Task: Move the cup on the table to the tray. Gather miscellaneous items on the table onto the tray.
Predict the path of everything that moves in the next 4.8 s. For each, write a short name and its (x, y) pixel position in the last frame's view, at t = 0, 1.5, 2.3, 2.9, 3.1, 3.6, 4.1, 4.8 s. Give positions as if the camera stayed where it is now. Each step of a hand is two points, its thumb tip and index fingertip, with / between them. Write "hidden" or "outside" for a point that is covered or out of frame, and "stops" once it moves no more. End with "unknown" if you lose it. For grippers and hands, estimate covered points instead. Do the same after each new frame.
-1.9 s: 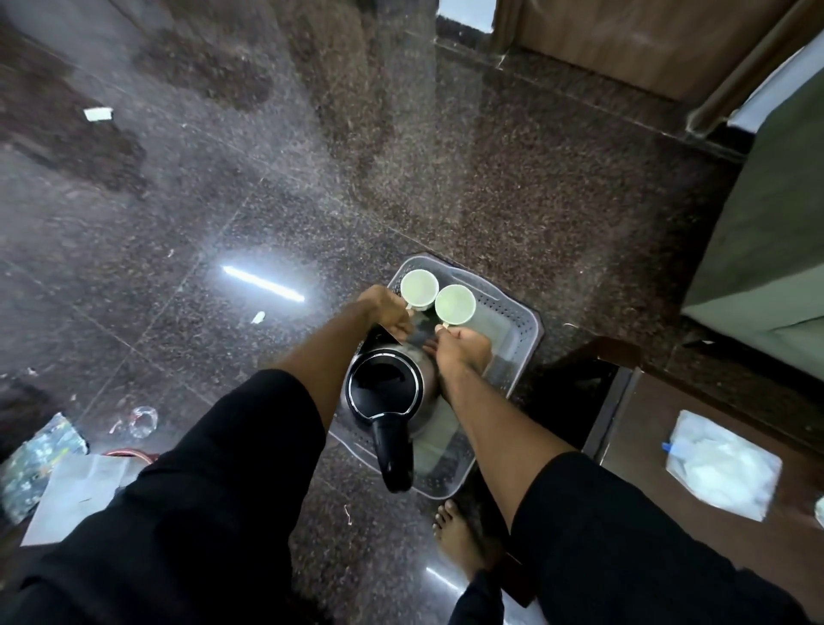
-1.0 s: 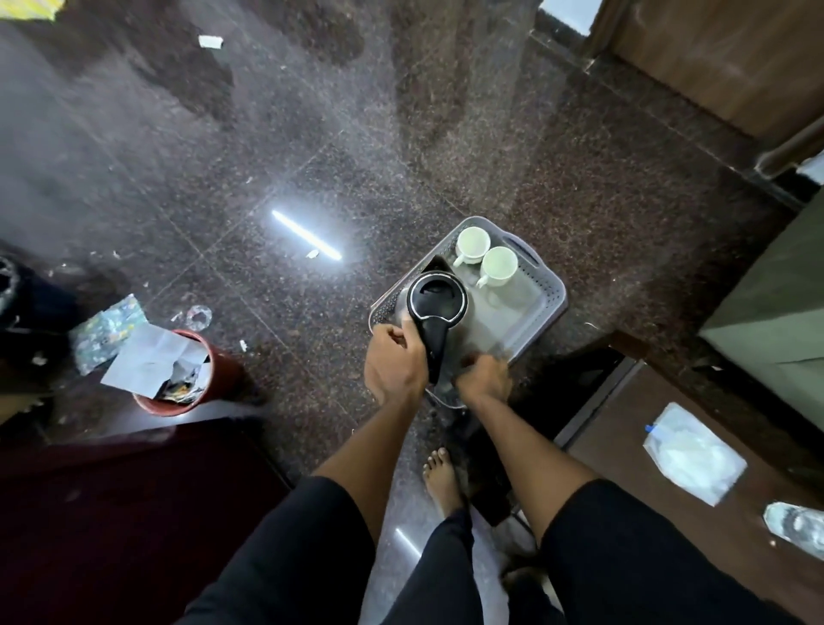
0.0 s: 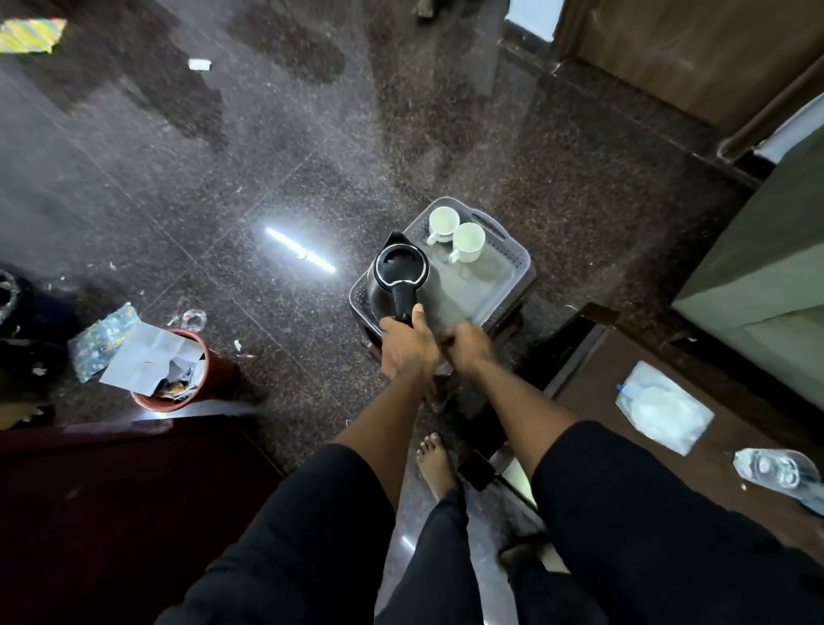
steel kettle with black lid: (399, 277) hidden (381, 285) stops
clear plastic pouch with white contents: (664, 407) (664, 407) (657, 427) (622, 380) (575, 339) (491, 274) (490, 277) (489, 262)
left hand: (416, 307)/(399, 327) (750, 510)/(743, 512) (664, 406)/(657, 390) (599, 365)/(595, 357) (552, 332)/(540, 301) (474, 292)/(470, 276) (486, 287)/(492, 275) (478, 275)/(481, 254)
right hand: (446, 349)/(444, 349) (738, 519)/(726, 523) (682, 452)/(700, 444) (629, 396)/(642, 391) (587, 350)/(599, 341) (503, 282)/(510, 261) (492, 290)/(500, 279) (490, 287)/(494, 256)

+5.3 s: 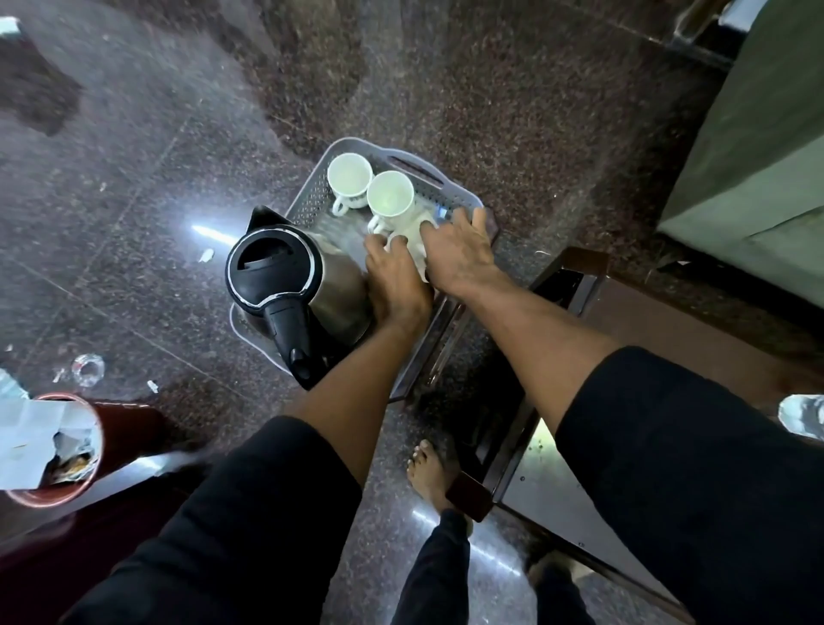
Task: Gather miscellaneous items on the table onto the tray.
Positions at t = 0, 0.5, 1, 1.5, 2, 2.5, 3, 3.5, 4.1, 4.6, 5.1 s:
clear plastic pouch with white contents: (417, 232) (408, 268) stops
pink lidded box: outside outside outside outside outside outside (781, 491) (552, 315) (409, 256) (419, 252) (418, 256)
pink lidded box: outside outside outside outside outside outside outside (628, 332) (439, 202) (431, 209) (432, 214)
left hand: (413, 272)/(406, 250) (565, 316)/(578, 301) (821, 515)/outside outside outside outside outside/(804, 476) (590, 361)/(539, 314) (440, 264)/(393, 266) (446, 258)/(395, 247) (435, 272)/(381, 257)
right hand: (437, 254)/(433, 237) (592, 310)/(586, 299) outside/(813, 532) outside outside outside outside (601, 336)/(643, 309) (423, 224)/(441, 170) (431, 227)/(442, 209) (449, 233)/(445, 223)

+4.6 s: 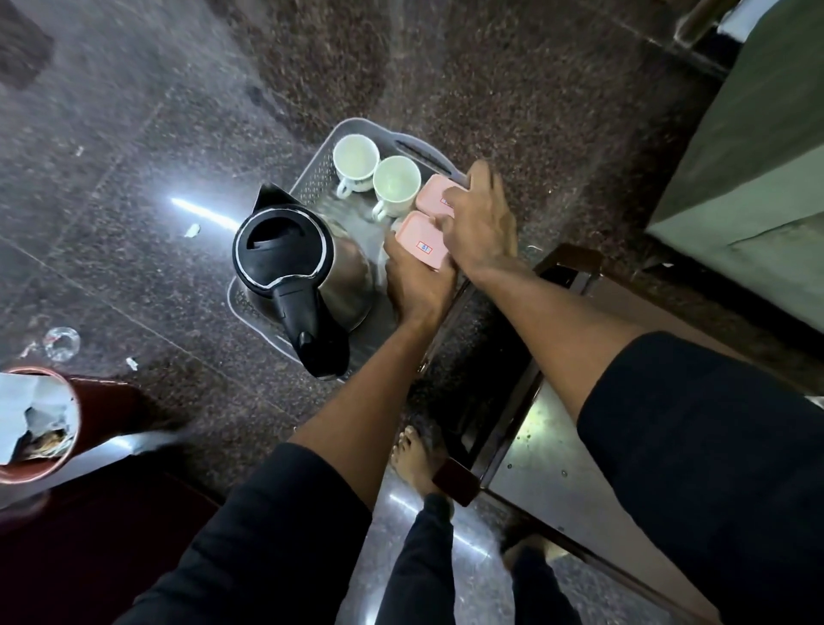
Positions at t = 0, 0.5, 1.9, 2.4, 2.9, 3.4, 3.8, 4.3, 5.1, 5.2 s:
bunch of white sticks with yellow tips: hidden hidden (783, 561) (804, 541) (776, 521) (603, 387) (462, 262) (407, 307) hidden hidden
blue clips: outside outside outside outside (780, 510) (608, 383) (510, 252) (420, 262) (405, 294) (404, 293)
left hand: (452, 248)/(400, 233) (440, 261)/(386, 243) (764, 571)/(774, 536) (787, 549)/(790, 517) (771, 536)/(757, 498) (613, 397)/(592, 363) (467, 281)/(442, 242) (398, 317)/(391, 301) (376, 319)/(378, 318) (374, 321)/(379, 320)
right hand: (438, 215)/(450, 198) (456, 222)/(451, 213) outside outside (811, 549)/(815, 521) (628, 409)/(634, 384) (518, 271)/(533, 244) (416, 278)/(423, 243) (421, 299)/(422, 298) (425, 294)/(421, 296)

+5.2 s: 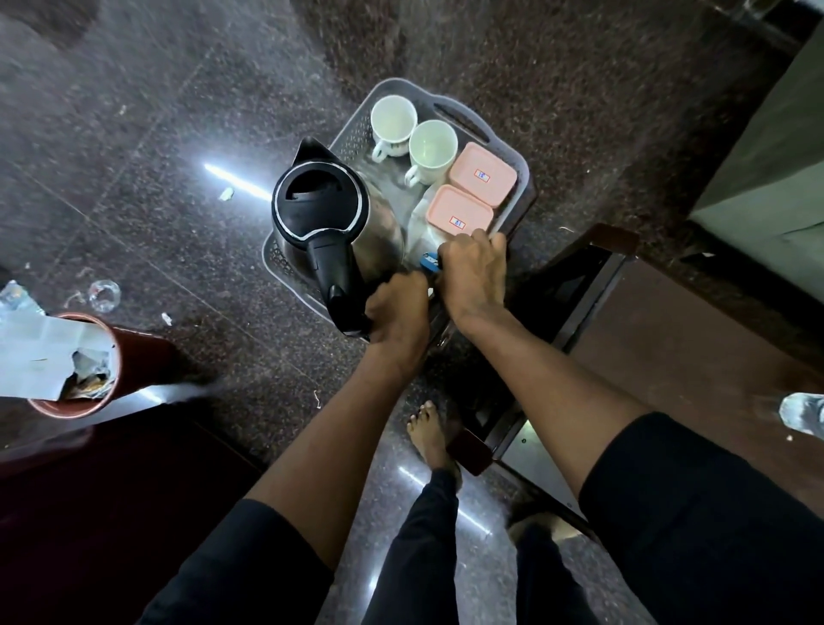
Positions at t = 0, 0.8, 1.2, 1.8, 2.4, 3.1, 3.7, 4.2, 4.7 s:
small purple and yellow bottle: outside outside outside outside (784, 503) (500, 252) (444, 179) (379, 109) (360, 155)
small cream-white bottle: outside outside outside outside (775, 520) (540, 256) (458, 207) (392, 169) (384, 178)
left hand: (401, 285)/(406, 286) (648, 357)/(650, 358) outside outside (821, 521)/(808, 507) (513, 254)/(506, 246) (447, 179)/(446, 171) (371, 110)/(375, 90) (353, 161)/(360, 142)
right hand: (453, 262)/(449, 264) (619, 371)/(622, 367) (800, 515)/(791, 511) outside (786, 520)/(782, 514) (544, 267)/(549, 259) (439, 184)/(444, 189) (397, 166)/(392, 165) (384, 166)/(386, 169)

